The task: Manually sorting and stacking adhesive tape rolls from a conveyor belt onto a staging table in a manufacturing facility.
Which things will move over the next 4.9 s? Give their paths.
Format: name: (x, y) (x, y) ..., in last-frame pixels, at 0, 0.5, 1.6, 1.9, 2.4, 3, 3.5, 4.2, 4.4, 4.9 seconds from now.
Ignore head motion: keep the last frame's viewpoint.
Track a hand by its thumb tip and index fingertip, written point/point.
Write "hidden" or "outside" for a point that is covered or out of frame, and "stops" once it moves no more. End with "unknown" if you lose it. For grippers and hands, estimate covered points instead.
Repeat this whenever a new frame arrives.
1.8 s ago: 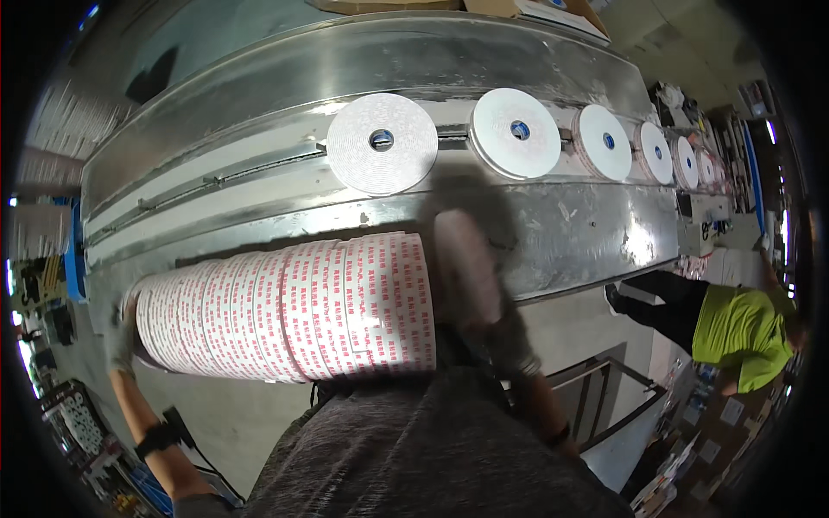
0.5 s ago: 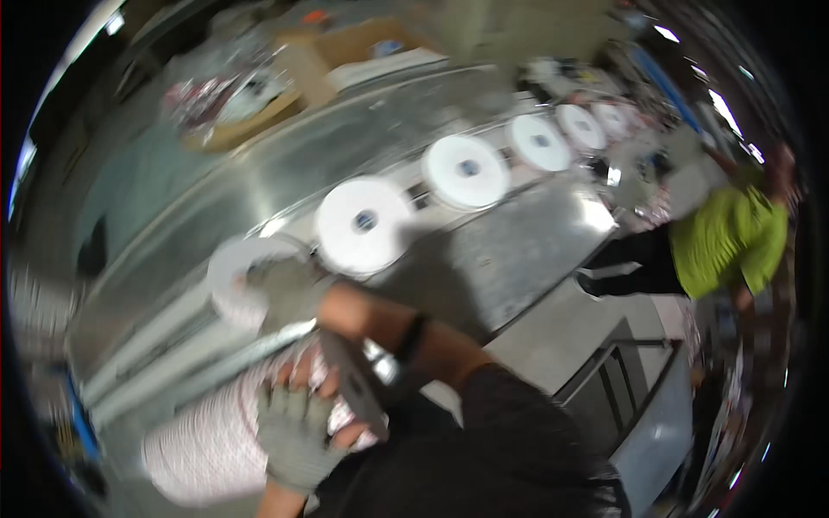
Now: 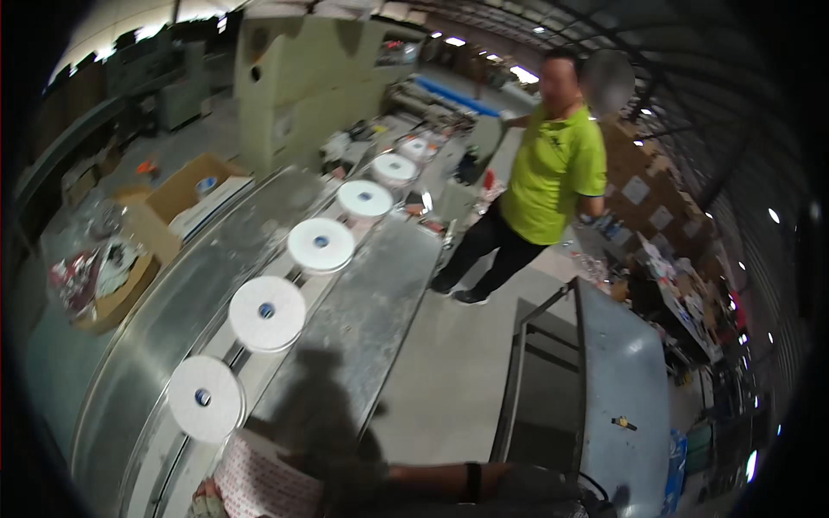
long stack of red-printed tape rolls: (266, 486) outside outside outside outside outside outside outside outside outside
white tape roll: hidden hidden (167, 445) (169, 442) (259, 320) stops
white tape roll: hidden hidden (143, 464) (136, 481) (130, 471) (166, 454) (202, 401) stops
white tape roll: hidden (261, 477) (139, 470) (125, 489) (129, 478) (143, 498) (164, 473) stops
white tape roll: hidden hidden hidden hidden hidden hidden hidden (280, 462) (277, 423) (118, 492)
left hand: outside/(207, 480) outside/(211, 482) (156, 463)/(137, 450) (137, 483)/(130, 469) (141, 479)/(133, 468) outside/(166, 501) outside outside/(225, 510) outside/(228, 517) unknown
right hand: (302, 489)/(285, 449) (318, 475)/(289, 426) (205, 448)/(195, 404) (193, 484)/(165, 432) (170, 508)/(142, 436) (204, 500)/(181, 466) outside/(261, 514) (310, 473)/(282, 432) (300, 435)/(285, 412) (149, 498)/(130, 465)

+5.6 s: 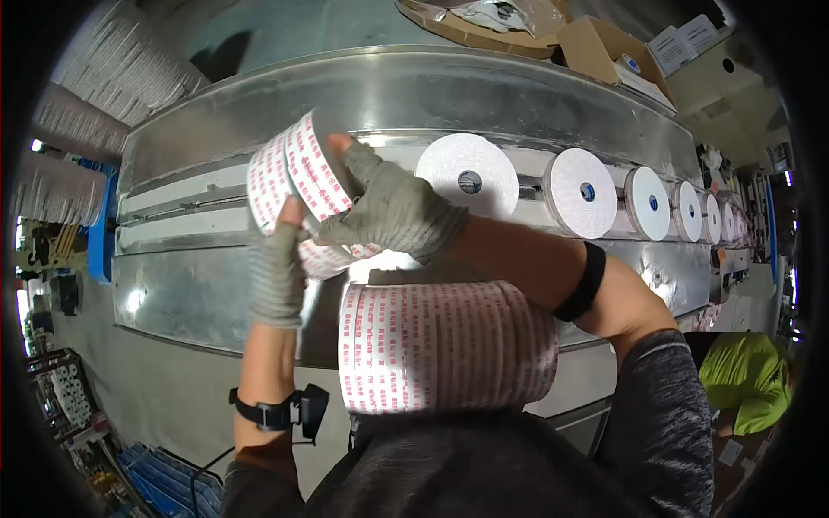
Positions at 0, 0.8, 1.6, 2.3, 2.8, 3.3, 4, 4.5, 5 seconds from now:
long stack of red-printed tape rolls: (443, 347) (443, 347) (464, 341) (505, 348) (505, 348) (469, 349) (369, 345) stops
white tape roll: (317, 166) (278, 179) (634, 207) (634, 207) (634, 207) (634, 207) (634, 207) (634, 207) hidden
white tape roll: (272, 188) (210, 250) (549, 191) stops
white tape roll: hidden hidden (580, 296) (631, 135) (393, 176) (416, 190) stops
white tape roll: hidden hidden (549, 345) (587, 132) (263, 185) (282, 196) stops
white tape roll: hidden hidden hidden hidden hidden hidden hidden (228, 203) (571, 186)
white tape roll: hidden hidden hidden hidden hidden hidden hidden (183, 254) (164, 244)
white tape roll: hidden hidden hidden hidden hidden hidden (513, 194) (167, 262) (161, 263)
left hand: (280, 192)/(291, 177) (167, 258)/(185, 239) (471, 378)/(484, 280) (564, 246)/(508, 88) (296, 232)/(277, 171) (436, 401)/(431, 300) (397, 364)/(376, 228) (169, 277)/(174, 263) (152, 280)/(175, 254)
right hand: (323, 227)/(335, 150) (284, 235)/(274, 173) (549, 326)/(566, 287) (531, 228)/(534, 182) (390, 249)/(375, 184) (503, 398)/(535, 315) (552, 244)/(536, 221) (216, 253)/(227, 186) (186, 298)/(180, 222)

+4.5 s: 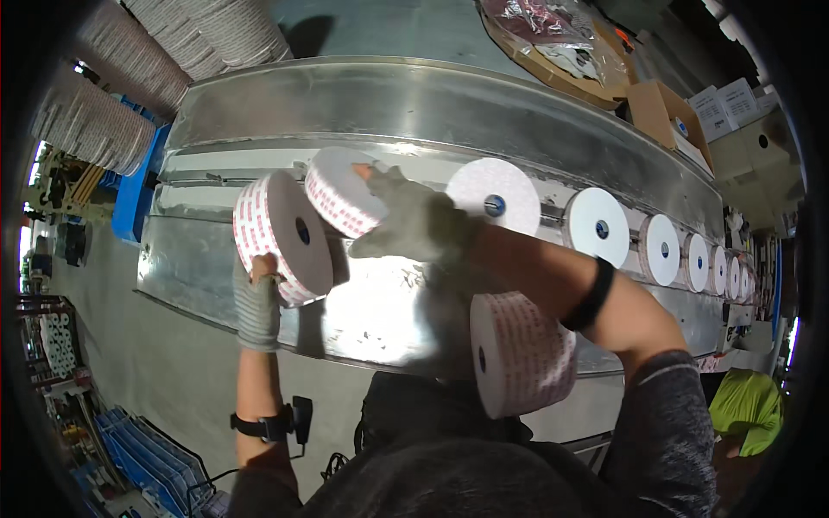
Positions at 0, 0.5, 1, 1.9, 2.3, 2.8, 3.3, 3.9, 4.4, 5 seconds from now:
long stack of red-printed tape rolls: (521, 352) (521, 352) (521, 352) (445, 328) (361, 308) (276, 298) (299, 292) (284, 284) (261, 313) (629, 402)
white tape roll: (343, 190) (669, 246) (669, 246) (669, 246) (669, 246) (669, 246) (669, 246) (669, 246) hidden hidden
white tape roll: (295, 236) (278, 218) (307, 168) (621, 229) (621, 229) (621, 229) (621, 229) (621, 229) (621, 229) hidden
white tape roll: (266, 241) (259, 240) (242, 247) (537, 206) (537, 206) (537, 206) (537, 206) (537, 206) (537, 206) hidden
white tape roll: hidden hidden hidden hidden (461, 299) (387, 189) (401, 180) (401, 180) (401, 180) hidden
white tape roll: hidden hidden hidden hidden hidden hidden (374, 256) (663, 248) stops
white tape roll: hidden hidden hidden hidden hidden hidden hidden (311, 279) (302, 176) (608, 244)
left hand: (262, 259)/(258, 242) (243, 258)/(266, 233) (213, 264)/(236, 241) (455, 366)/(386, 284) (369, 329)/(325, 274) (245, 303)/(244, 290) (261, 297)/(271, 279) (270, 309)/(264, 291) (214, 328)/(231, 310) (596, 414)/(611, 375)
right hand: (357, 245)/(369, 173) (291, 289)/(293, 197) (275, 254)/(272, 192) (441, 388)/(487, 308) (455, 330)/(465, 280) (329, 235)/(344, 204) (385, 249)/(367, 205) (303, 347)/(295, 262) (272, 226)/(280, 193) (571, 422)/(612, 397)

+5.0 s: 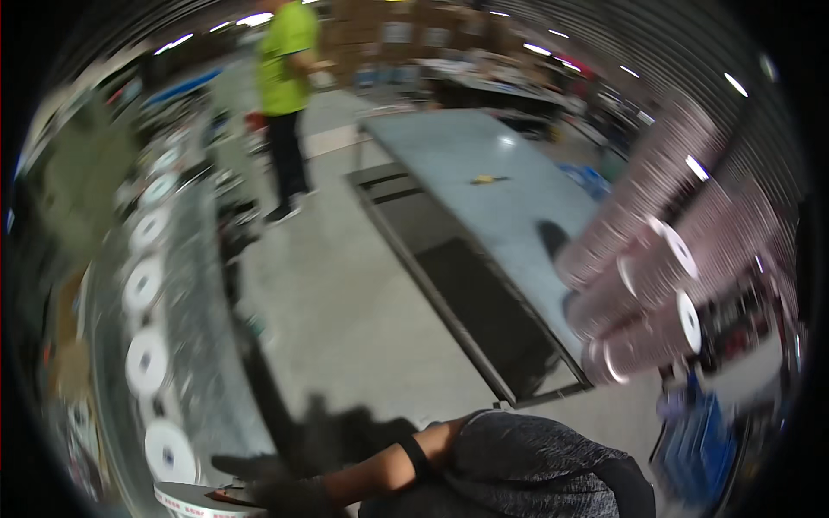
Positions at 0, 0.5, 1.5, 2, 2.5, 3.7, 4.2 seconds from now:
long stack of red-printed tape rolls: (214, 500) (675, 210) hidden hidden hidden hidden hidden
long stack of red-printed tape rolls: (635, 194) (635, 194) (666, 242) (618, 224) (424, 158) (200, 420) (200, 421)
left hand: outside/(216, 514) (474, 275)/(476, 267) (554, 256)/(549, 266) (484, 238)/(491, 248) (203, 344)/(220, 340) (203, 309)/(162, 317) (201, 314)/(163, 331)
right hand: outside/(227, 502) (666, 248)/(678, 220) (693, 93)/(701, 99) (685, 123)/(690, 125) (593, 76)/(588, 72) (206, 309)/(190, 314) (217, 326)/(194, 319)

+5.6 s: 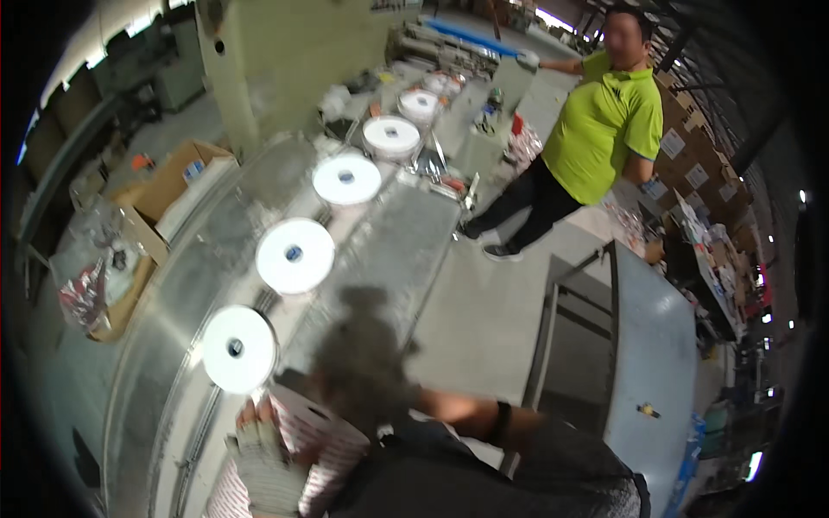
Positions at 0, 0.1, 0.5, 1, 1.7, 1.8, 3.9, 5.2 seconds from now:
long stack of red-printed tape rolls: (285, 466) (277, 462) (280, 481) outside (266, 510) outside outside outside
white tape roll: hidden hidden (306, 391) (211, 375) (241, 325) stops
white tape roll: hidden hidden hidden hidden (292, 399) (269, 393) (230, 325) (230, 325)
white tape roll: hidden hidden hidden hidden hidden hidden (251, 395) (168, 465)
left hand: (307, 450)/(259, 403) (306, 454)/(250, 411) (317, 460)/(259, 423) (349, 459)/(282, 421) outside/(254, 474) outside/(258, 481) outside/(220, 490) (156, 505)/(156, 490)
right hand: (327, 397)/(313, 385) (331, 452)/(303, 417) (322, 388)/(308, 355) (250, 422)/(227, 390) (317, 401)/(310, 380) (289, 388)/(278, 366) (277, 403)/(269, 393) (194, 477)/(175, 444)

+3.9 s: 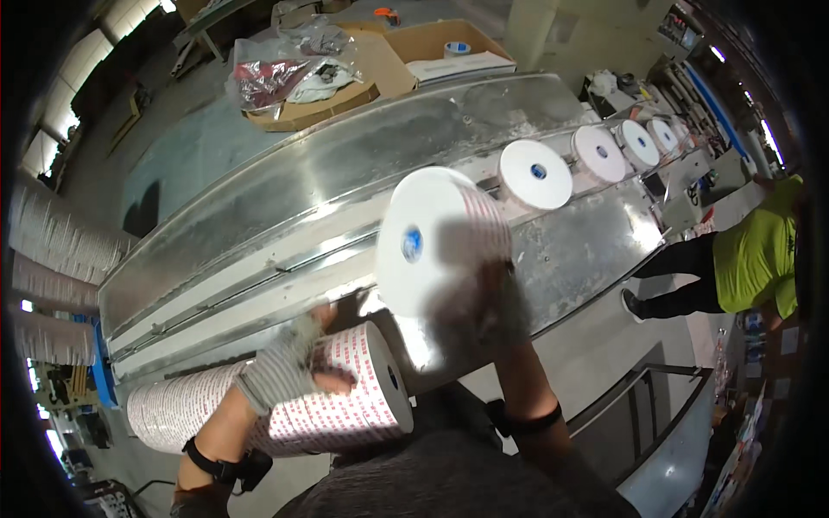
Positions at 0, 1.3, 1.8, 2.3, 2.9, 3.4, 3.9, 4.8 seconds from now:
long stack of red-printed tape rolls: (266, 395) (270, 396) (270, 396) (281, 394) (242, 405) (250, 403) stops
white tape roll: (440, 246) (300, 243) (477, 173) stops
white tape roll: hidden (253, 266) (272, 255) hidden hidden hidden hidden hidden
white tape roll: hidden hidden hidden hidden hidden (339, 276) (411, 206) (411, 206)
short stack of red-printed tape rolls: hidden hidden hidden hidden (379, 297) (276, 236) (275, 243) (257, 270)
left hand: (348, 393)/(326, 303) (237, 269)/(242, 257) (245, 261)/(273, 234) (322, 426)/(303, 339) (304, 425)/(287, 323) (269, 268)/(263, 230) (288, 259)/(273, 233) (232, 282)/(245, 273)
right hand: (472, 268)/(465, 256) (319, 273)/(317, 231) (313, 329)/(300, 237) (370, 429)/(396, 345) (385, 316)/(391, 281) (331, 321)/(340, 270) (336, 267)/(350, 212) (260, 321)/(283, 244)

